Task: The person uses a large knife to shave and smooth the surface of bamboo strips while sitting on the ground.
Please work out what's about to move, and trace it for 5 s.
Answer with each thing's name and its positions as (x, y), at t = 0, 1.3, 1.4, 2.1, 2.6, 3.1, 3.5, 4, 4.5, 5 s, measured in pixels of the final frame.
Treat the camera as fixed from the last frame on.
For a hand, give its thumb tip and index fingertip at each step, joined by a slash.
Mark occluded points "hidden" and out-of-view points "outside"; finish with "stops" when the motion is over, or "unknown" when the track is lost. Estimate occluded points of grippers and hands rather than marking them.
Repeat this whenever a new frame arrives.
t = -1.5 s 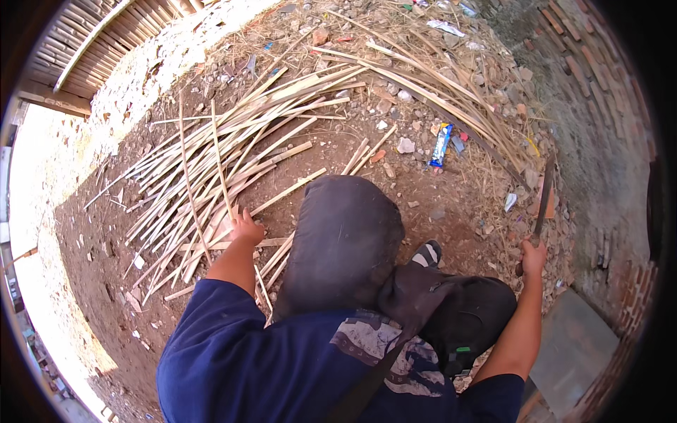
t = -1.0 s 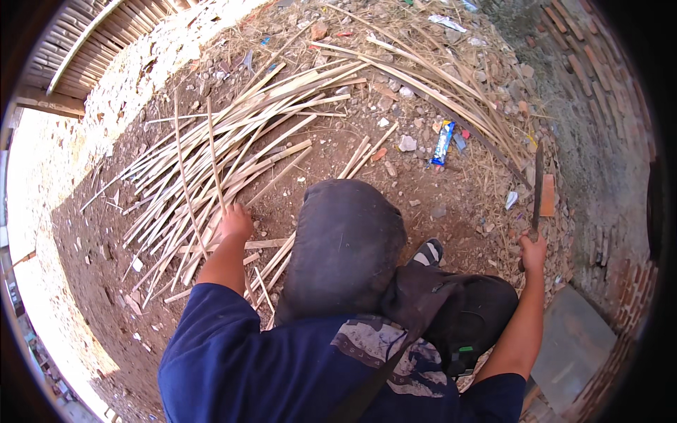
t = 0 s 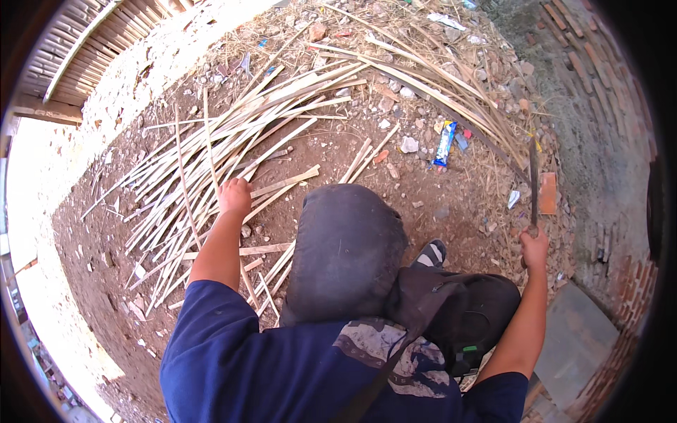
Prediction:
large machete knife: (534, 190) (573, 182) (586, 191) (589, 195) (433, 226) (437, 204) (444, 182) (463, 170) (452, 182) (427, 199)
long flat bamboo strip: (254, 194) (438, 252) (464, 250) (451, 140) (466, 199) (454, 207) (451, 218) (456, 216) (453, 211) (451, 218)
left hand: (250, 186)/(245, 185) (486, 247)/(482, 230) (465, 255)/(480, 225) (292, 234)/(285, 226) (351, 273)/(333, 272) (346, 274)/(328, 278) (347, 269)/(325, 274) (346, 270)/(323, 273) (344, 269)/(321, 268) (344, 272)/(325, 273)
right hand: (521, 235)/(524, 232) (525, 236)/(529, 234) (534, 240)/(538, 239) (554, 215)/(550, 217) (472, 254)/(479, 238) (472, 243)/(479, 227) (475, 231)/(482, 214) (483, 224)/(491, 211) (480, 231)/(489, 219) (466, 236)/(473, 219)

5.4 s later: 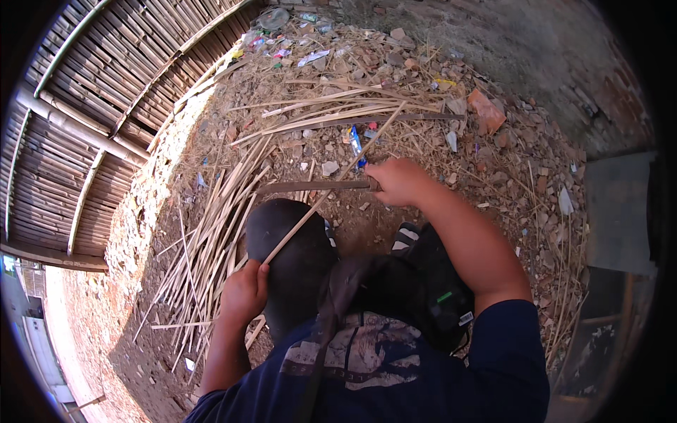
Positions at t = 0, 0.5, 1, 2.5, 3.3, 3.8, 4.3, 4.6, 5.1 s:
large machete knife: (318, 185) (323, 168) (331, 152) (345, 142) (320, 165) (316, 180) (319, 171) (348, 131) (359, 123)
long flat bamboo strip: (326, 196) (329, 188) (321, 188) (323, 186) (324, 182) (327, 185) (329, 184) (331, 183) (325, 176)
right hand: (375, 195)/(377, 181) (376, 187)/(377, 174) (385, 181)/(384, 171) (391, 173)/(390, 162) (382, 187)/(378, 173) (380, 185)/(377, 172) (384, 185)/(381, 169) (395, 165)/(398, 151) (401, 160)/(404, 147)

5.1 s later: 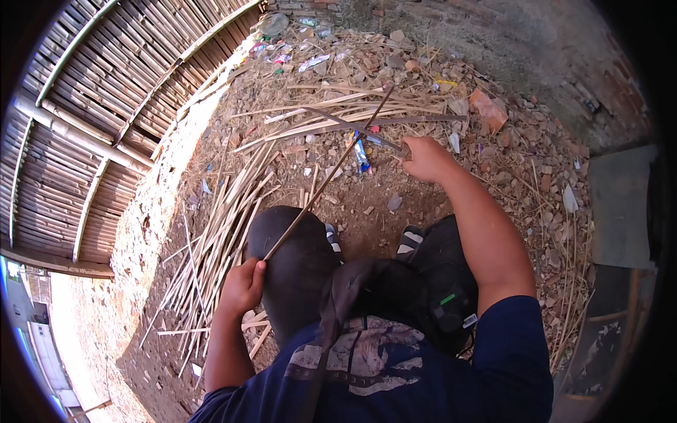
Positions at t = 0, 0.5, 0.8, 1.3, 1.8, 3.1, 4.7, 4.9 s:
large machete knife: (358, 128) (354, 130) (321, 178) (321, 189) (324, 185) (351, 148) (334, 154) (326, 169)
long flat bamboo strip: (326, 182) (328, 187) (328, 185) (328, 186) (329, 189) (331, 195) (332, 184) (329, 185)
right hand: (401, 163)/(403, 150) (399, 166)/(399, 149) (387, 189)/(382, 175) (383, 197)/(380, 184) (390, 192)/(385, 179) (399, 179)/(400, 162) (390, 185)/(392, 170) (384, 190)/(385, 175)

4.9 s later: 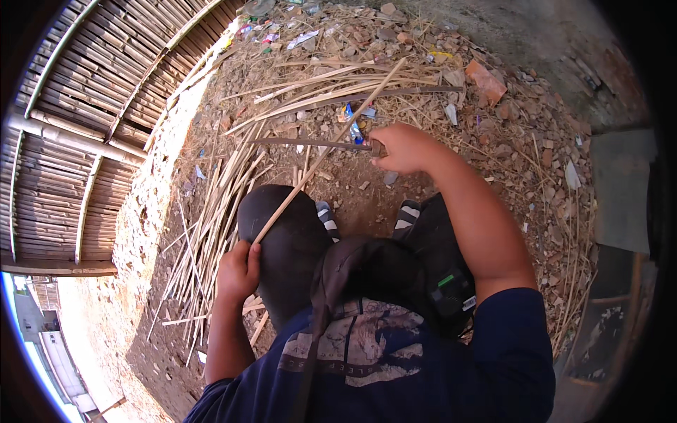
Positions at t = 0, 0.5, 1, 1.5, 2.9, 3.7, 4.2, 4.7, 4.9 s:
large machete knife: (316, 143) (313, 155) (309, 155) (321, 125) (318, 143) (312, 154) (317, 153) (325, 136) (329, 122)
right hand: (379, 163)/(379, 147) (377, 168)/(377, 153) (374, 167)/(377, 150) (380, 155)/(383, 137) (385, 158)/(387, 145) (379, 161)/(379, 142) (385, 163)/(387, 147) (380, 158)/(382, 144) (385, 150)/(388, 135)

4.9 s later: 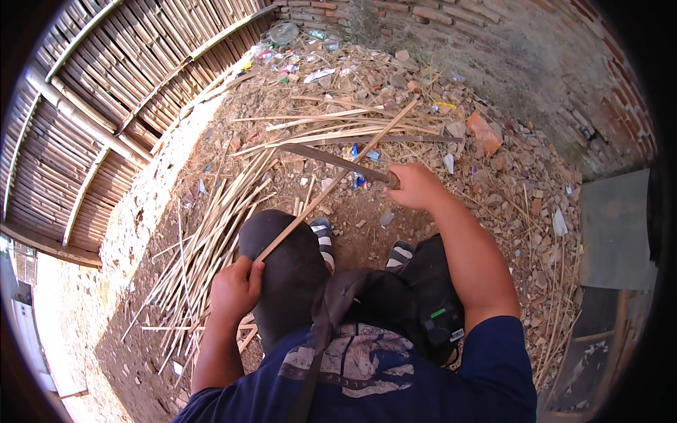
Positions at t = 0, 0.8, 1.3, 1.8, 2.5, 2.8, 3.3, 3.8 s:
large machete knife: (338, 161) (319, 183) (336, 150) (336, 156) (343, 165) (328, 194) (344, 159) (333, 163)
long flat bamboo strip: (328, 189) (322, 206) (318, 194) (320, 199) (327, 208) (331, 214) (330, 204) (322, 202)
left hand: (259, 265)/(247, 275) (247, 275)/(243, 290) stops
right hand: (386, 192)/(390, 179) (377, 203)/(380, 189) (376, 192)/(381, 179) (381, 199)/(385, 182) (389, 202)/(388, 187) (385, 211)/(383, 195) (388, 196)/(394, 183) (382, 196)/(389, 185)

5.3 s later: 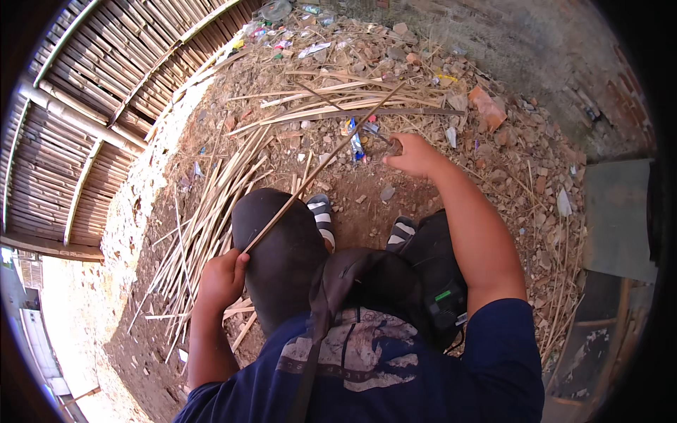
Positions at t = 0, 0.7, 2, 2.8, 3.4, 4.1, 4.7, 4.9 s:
large machete knife: (347, 113) (326, 141) (349, 122) (358, 115) (368, 100) (320, 151) (343, 121) (343, 117)
right hand: (384, 164)/(389, 148) (382, 174)/(383, 154) (391, 168)/(394, 148) (398, 163)/(401, 144) (394, 156)/(401, 136) (377, 180)/(380, 161) (386, 169)/(389, 152) (386, 168)/(390, 149)

